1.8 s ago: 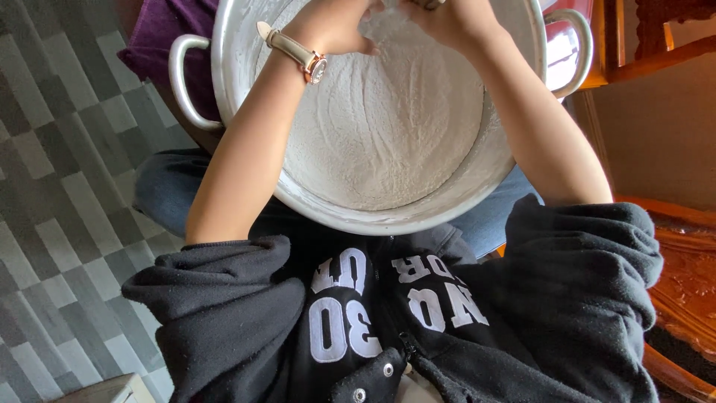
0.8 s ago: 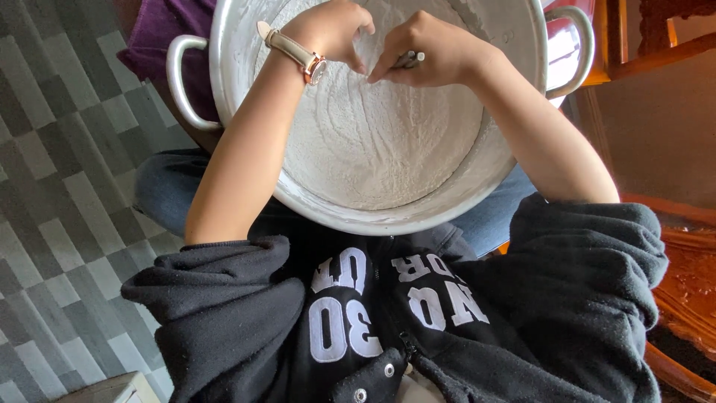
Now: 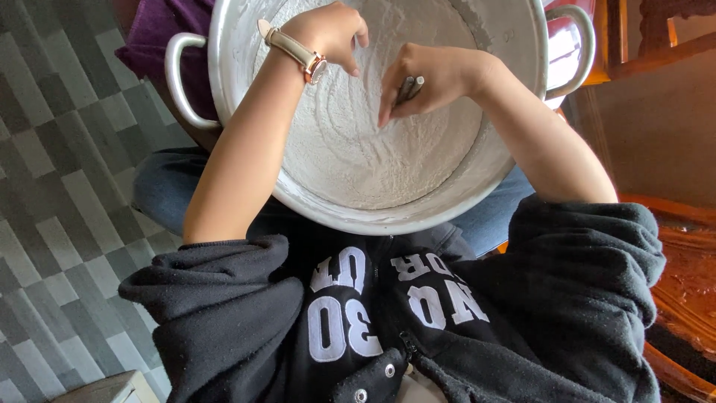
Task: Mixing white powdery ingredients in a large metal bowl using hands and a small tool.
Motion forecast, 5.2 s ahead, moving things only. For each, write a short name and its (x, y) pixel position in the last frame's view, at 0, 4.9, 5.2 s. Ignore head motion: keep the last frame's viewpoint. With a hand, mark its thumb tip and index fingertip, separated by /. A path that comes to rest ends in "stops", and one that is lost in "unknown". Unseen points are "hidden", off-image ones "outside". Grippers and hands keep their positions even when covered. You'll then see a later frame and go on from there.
pair of chopsticks: (401, 96) (339, 158) (335, 107)
left hand: (355, 78)/(363, 45) (359, 7)/(346, 6) (358, 14)/(347, 17)
right hand: (389, 121)/(378, 127) (336, 168)/(359, 172) (313, 120)/(312, 123)

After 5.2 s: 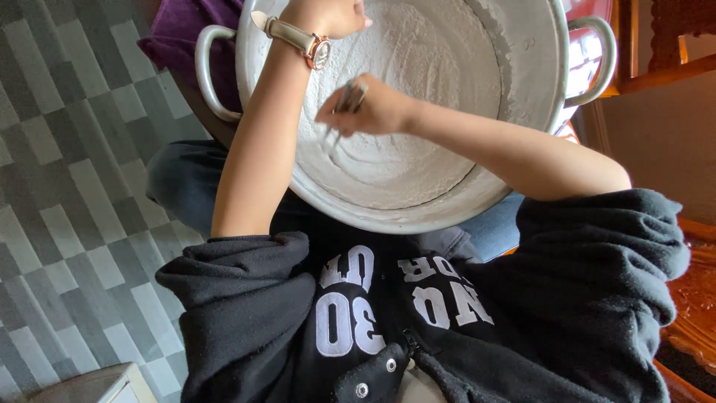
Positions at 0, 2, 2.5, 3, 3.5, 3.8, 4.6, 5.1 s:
pair of chopsticks: (343, 111) hidden hidden (392, 11) (387, 28) (381, 35) (362, 69) (364, 75)

